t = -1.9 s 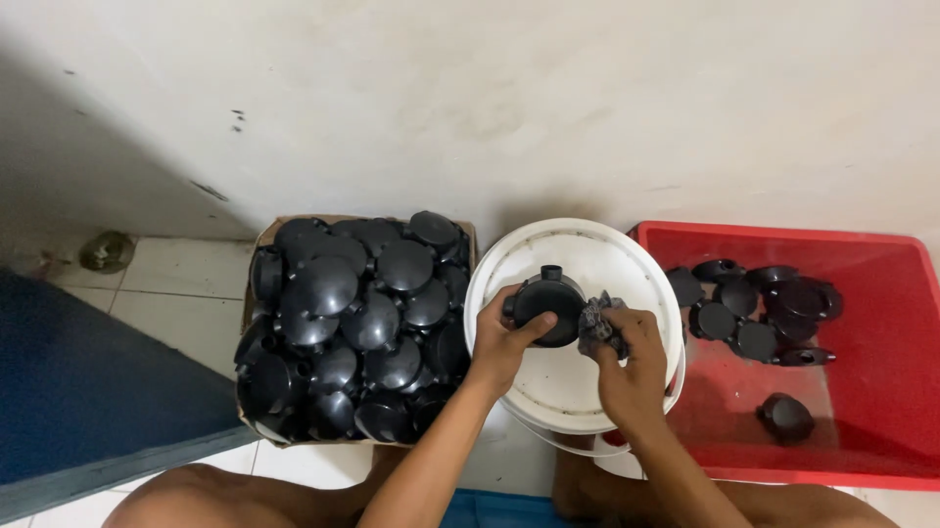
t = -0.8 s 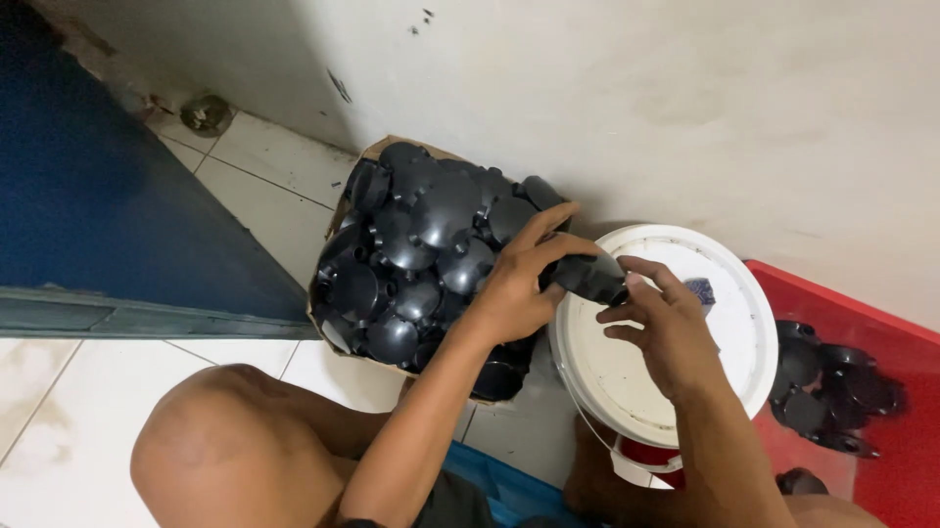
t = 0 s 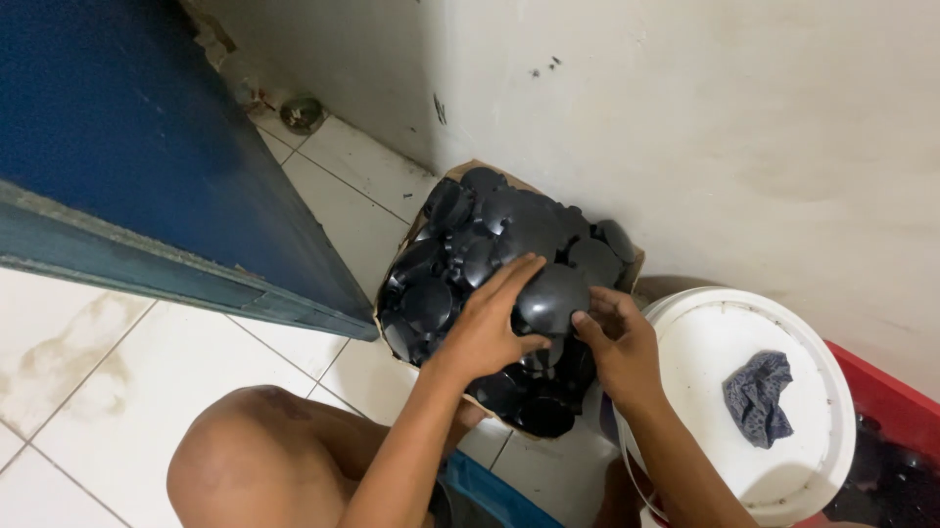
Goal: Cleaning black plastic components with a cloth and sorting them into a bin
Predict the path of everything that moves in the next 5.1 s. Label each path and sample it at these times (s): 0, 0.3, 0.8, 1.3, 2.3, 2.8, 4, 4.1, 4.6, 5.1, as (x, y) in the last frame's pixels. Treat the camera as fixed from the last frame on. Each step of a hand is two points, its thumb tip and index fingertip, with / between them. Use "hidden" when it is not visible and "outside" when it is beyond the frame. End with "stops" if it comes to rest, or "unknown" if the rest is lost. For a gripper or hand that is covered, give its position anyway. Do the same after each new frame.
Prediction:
black round plastic component: (552, 299) (493, 274) (505, 182) (465, 215) (468, 224) stops
left hand: (544, 347)/(544, 260) (478, 317)/(469, 240) (413, 206)/(407, 183) (451, 212)/(441, 203) (458, 200)/(466, 210) (710, 296)/(708, 307) outside/(870, 527) (879, 524)/(852, 517) outside/(821, 527) outside
right hand: (578, 314)/(591, 292) (520, 304)/(531, 276) (540, 200)/(545, 189) (479, 196)/(479, 195) (535, 212)/(538, 209) (833, 355)/(835, 349) outside outside outside outside

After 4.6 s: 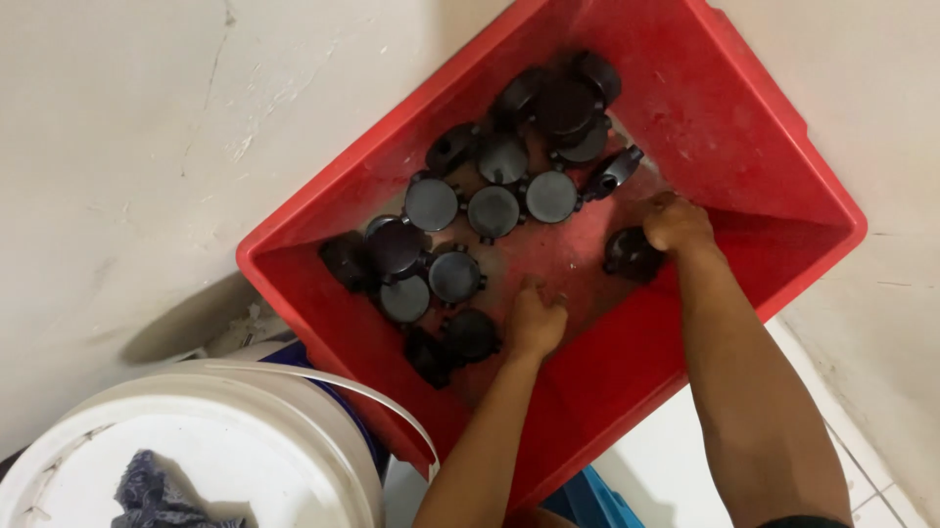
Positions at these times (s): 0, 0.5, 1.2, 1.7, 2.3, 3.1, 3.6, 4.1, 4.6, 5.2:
dark grey cloth: (164, 502) (164, 502) (164, 502) (164, 502) (164, 502) outside outside outside outside outside
black round plastic component: (633, 254) (605, 268) (582, 284) (518, 463) outside outside outside outside outside outside
left hand: (561, 294)/(543, 284) (570, 296)/(561, 291) (552, 306)/(537, 284) (492, 377)/(478, 336) outside outside outside outside outside outside
right hand: (645, 206)/(654, 204) (622, 233)/(620, 230) (613, 258)/(601, 253) (591, 313)/(590, 278) outside outside outside outside outside outside

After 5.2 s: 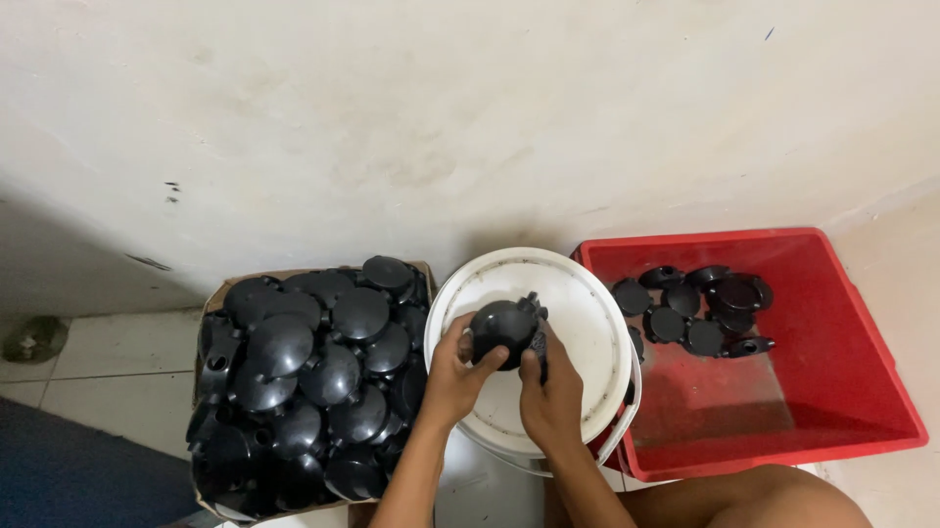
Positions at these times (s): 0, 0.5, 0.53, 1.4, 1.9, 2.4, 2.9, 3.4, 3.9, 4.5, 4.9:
dark grey cloth: (538, 334) (521, 310) (521, 311) (549, 333) (537, 339) (532, 358) (533, 345) (527, 385) (538, 389) (549, 372) (543, 382)
black round plastic component: (502, 333) (490, 334) (491, 336) (504, 337) (500, 331) (488, 327) (488, 329) (494, 337) (487, 345) (491, 351) (494, 341)
left hand: (507, 348)/(492, 316) (500, 351)/(480, 332) (502, 355)/(481, 334) (511, 352)/(489, 333) (508, 344)/(482, 330) (496, 335)/(478, 326) (487, 332)/(482, 312) (490, 333)/(481, 302) (479, 353)/(472, 305) (475, 346)/(472, 314) (477, 331)/(480, 313)
right hand: (530, 350)/(539, 319) (521, 361)/(523, 329) (523, 356)/(526, 324) (548, 362)/(532, 358) (530, 370)/(521, 362) (546, 370)/(534, 375) (532, 361)/(520, 342) (536, 400)/(514, 390) (539, 391)/(524, 394) (556, 379)/(533, 368) (551, 391)/(526, 393)

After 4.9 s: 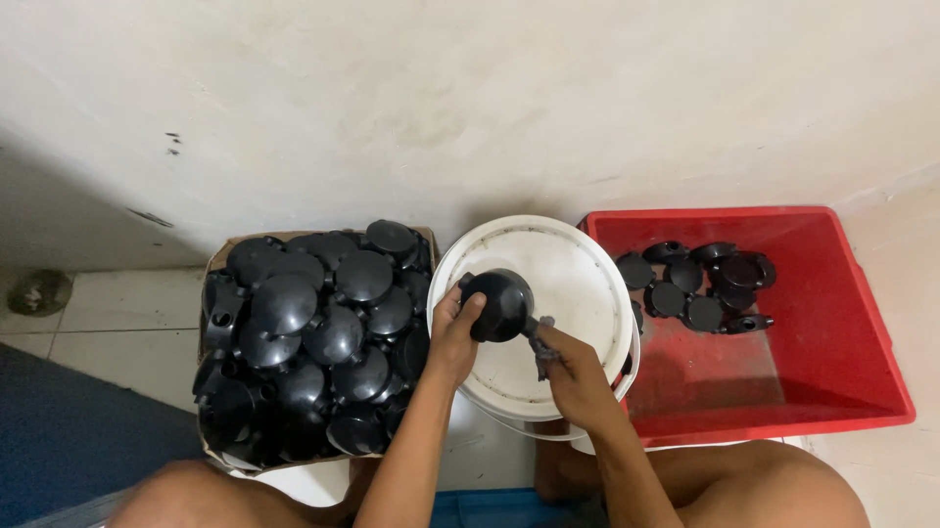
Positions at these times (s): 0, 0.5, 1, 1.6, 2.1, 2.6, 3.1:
dark grey cloth: (543, 346) (538, 349) (523, 310) (528, 287) (518, 289) (514, 304) (514, 304)
black round plastic component: (496, 305) (503, 305) (507, 331) (513, 337) (446, 317) (356, 286) (345, 277)
left hand: (481, 294)/(484, 278) (516, 300)/(484, 264) (500, 312)/(523, 295) (500, 307)/(516, 286) (479, 337)/(431, 278) (357, 324)/(299, 284) (319, 326)/(271, 296)
right hand: (552, 355)/(527, 356) (547, 369)/(521, 352) (517, 359)/(520, 305) (545, 325)/(529, 284) (503, 310)/(493, 294) (388, 287)/(405, 275) (372, 270)/(383, 258)

